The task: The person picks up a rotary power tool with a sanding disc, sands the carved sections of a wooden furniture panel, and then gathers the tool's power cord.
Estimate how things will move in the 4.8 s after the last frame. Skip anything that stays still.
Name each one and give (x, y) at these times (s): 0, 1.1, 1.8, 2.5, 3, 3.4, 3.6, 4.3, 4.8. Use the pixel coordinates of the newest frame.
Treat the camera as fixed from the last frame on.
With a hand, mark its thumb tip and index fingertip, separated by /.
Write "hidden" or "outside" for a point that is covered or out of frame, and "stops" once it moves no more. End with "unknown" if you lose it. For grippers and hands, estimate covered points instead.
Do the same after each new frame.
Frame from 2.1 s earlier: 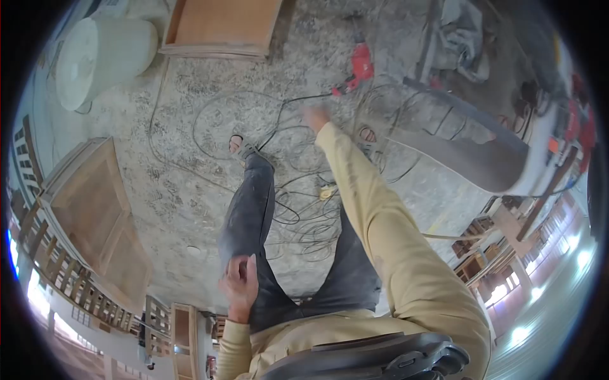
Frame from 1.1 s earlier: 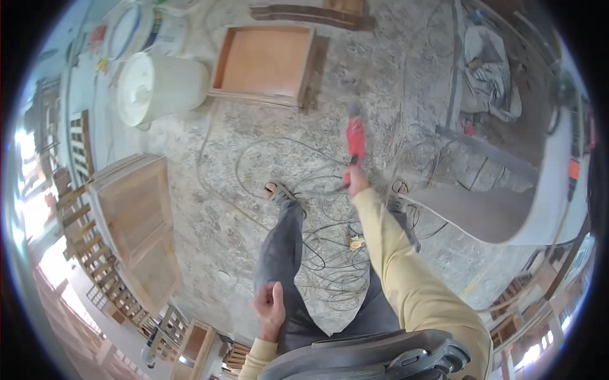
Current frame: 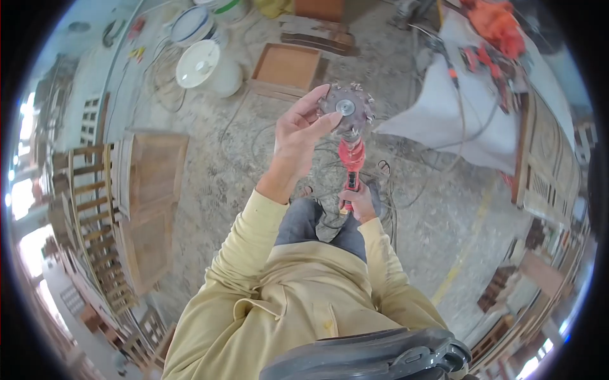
red corded drill with sanding wheel: (351, 152) (552, 229) hidden (586, 242) (579, 238) (573, 227) stops
left hand: (337, 116)/(326, 87) (536, 215)/(535, 198) (566, 231)/(563, 229) (564, 224)/(559, 224) (558, 226)/(552, 226) (557, 221)/(547, 221) (556, 217)/(546, 218) (551, 216)/(543, 217) (547, 221)/(540, 221)
right hand: (341, 193)/(347, 187) (494, 240)/(496, 227) (544, 261)/(543, 258) (551, 251)/(550, 245) (553, 238)/(560, 231) (550, 224)/(553, 225) (547, 221)/(550, 221) (544, 221)/(545, 218) (544, 227)/(544, 222)

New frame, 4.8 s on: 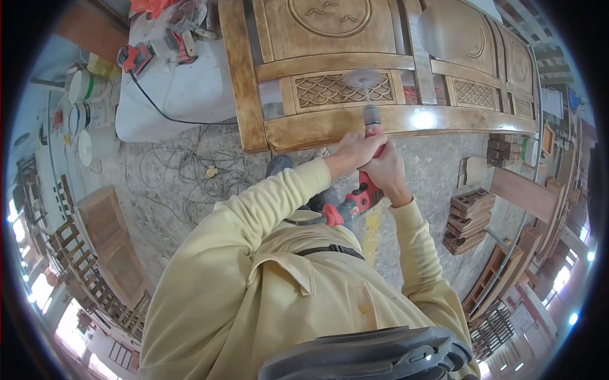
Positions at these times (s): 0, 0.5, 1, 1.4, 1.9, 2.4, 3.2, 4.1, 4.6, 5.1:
red corded drill with sanding wheel: (375, 142) (369, 159) (373, 111) (399, 102) (450, 105) (441, 103) (366, 164) (362, 106) (356, 84) (414, 34)
left hand: (377, 143)/(367, 147) (378, 152)/(374, 160) (378, 103)/(378, 109) (396, 91)/(400, 97) (451, 95)/(449, 98) (443, 93)/(441, 95) (375, 157)/(372, 165) (372, 99)/(365, 111) (369, 76)/(358, 89) (420, 30)/(413, 41)
right hand: (350, 162)/(371, 146) (353, 181)/(368, 163) (380, 139)/(381, 110) (411, 125)/(401, 99) (460, 124)/(454, 102) (451, 125)/(446, 100) (356, 190)/(369, 165) (345, 127)/(366, 109) (344, 104)/(361, 86) (408, 52)/(417, 38)

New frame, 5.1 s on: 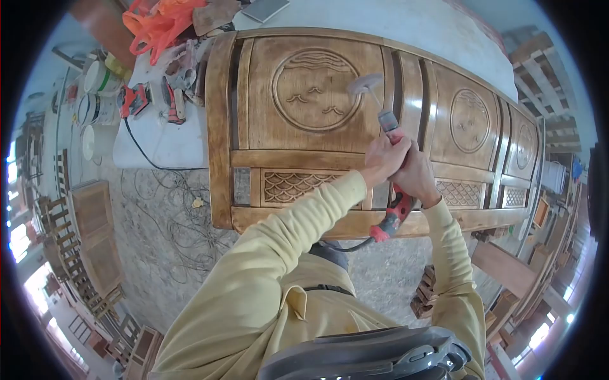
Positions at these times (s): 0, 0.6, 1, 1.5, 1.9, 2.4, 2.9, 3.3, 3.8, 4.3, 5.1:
red corded drill with sanding wheel: (397, 142) (328, 105) (328, 103) (335, 102) (321, 107) (309, 121) (327, 102) (340, 84) (332, 85) (381, 146) (410, 139)
left hand: (405, 139)/(396, 147) (334, 102)/(323, 111) (338, 99)/(333, 110) (339, 94)/(340, 101) (336, 105)/(325, 116) (323, 114)/(316, 129) (333, 99)/(336, 105) (341, 74)/(346, 81) (338, 79)/(341, 82) (385, 141)/(383, 149) (414, 131)/(415, 137)
right hand: (380, 170)/(399, 148) (302, 128)/(327, 111) (319, 128)/(333, 101) (336, 131)/(344, 107) (303, 134)/(325, 117) (295, 148)/(321, 130) (322, 130)/(334, 105) (350, 109)/(351, 81) (344, 113)/(346, 85) (376, 176)/(383, 145) (407, 163)/(416, 138)

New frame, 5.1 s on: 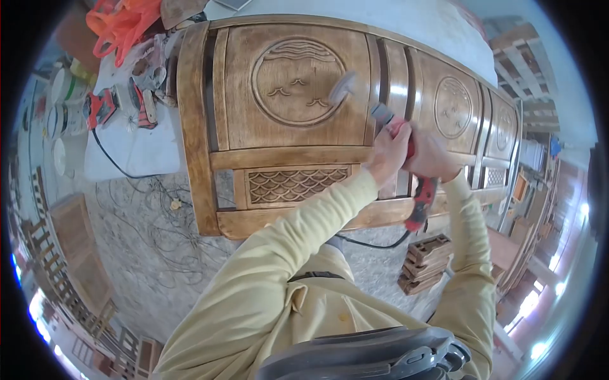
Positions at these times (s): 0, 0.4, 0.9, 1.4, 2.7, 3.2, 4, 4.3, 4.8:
red corded drill with sanding wheel: (400, 131) (410, 73) (389, 64) (293, 113) (318, 107) (305, 103) (310, 120) (324, 164) (310, 162)
left hand: (403, 124)/(403, 128) (413, 64)/(418, 68) (393, 58)/(396, 64) (301, 104)/(296, 115) (323, 107)/(306, 114) (316, 99)/(309, 109) (322, 120)/(304, 126) (334, 175)/(313, 168) (318, 166)/(300, 167)
right hand: (399, 157)/(407, 131) (426, 94)/(421, 69) (398, 95)/(398, 69) (288, 143)/(305, 117) (285, 127)/(317, 114) (297, 131)/(315, 107) (284, 142)/(314, 126) (298, 185)/(320, 169) (285, 184)/(307, 170)

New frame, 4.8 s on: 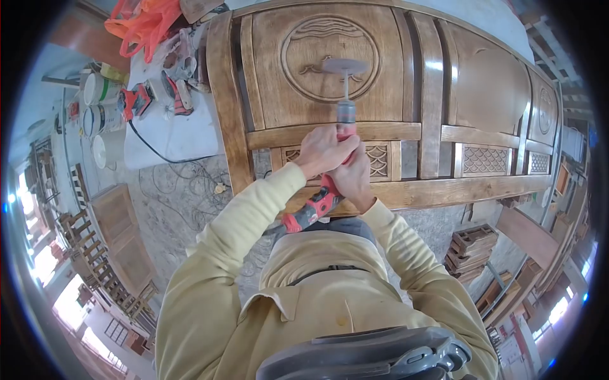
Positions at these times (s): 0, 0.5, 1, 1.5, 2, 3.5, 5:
red corded drill with sanding wheel: (346, 138) (315, 123) (296, 137) (308, 165) (286, 148) (332, 72) (378, 124)
left hand: (354, 140)/(336, 144) (327, 128)/(314, 129) (306, 139)/(290, 138) (314, 169)/(299, 165) (296, 153)/(278, 155) (335, 84)/(320, 84) (386, 114)/(387, 122)
right hand: (321, 160)/(344, 146) (296, 148)/(321, 127) (274, 161)/(298, 143) (279, 187)/(303, 171) (262, 175)/(287, 156) (298, 88)/(323, 80) (372, 155)/(393, 132)

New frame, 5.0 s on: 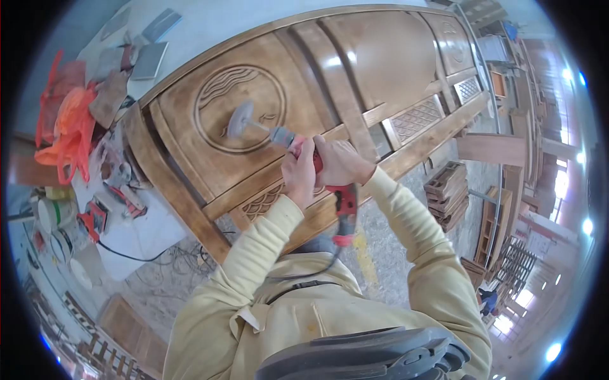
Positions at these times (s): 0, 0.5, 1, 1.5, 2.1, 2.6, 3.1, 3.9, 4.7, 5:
red corded drill with sanding wheel: (304, 150) (374, 136) (421, 137) (432, 119) (448, 101) (437, 77) (406, 74) (422, 56) (424, 64) (429, 60)
left hand: (307, 138)/(312, 143) (386, 132)/(376, 139) (429, 134)/(416, 138) (440, 114)/(428, 122) (452, 95)/(445, 101) (447, 77)/(437, 81) (414, 69)/(401, 78) (423, 50)/(416, 55) (426, 59)/(422, 61) (431, 58)/(430, 57)
right hand: (312, 180)/(320, 150) (373, 159)/(382, 140) (420, 159)/(424, 140) (434, 137)/(433, 119) (454, 115)/(452, 99) (433, 94)/(435, 84) (411, 91)/(410, 76) (436, 72)/(428, 55) (438, 79)/(431, 62) (442, 74)/(437, 60)

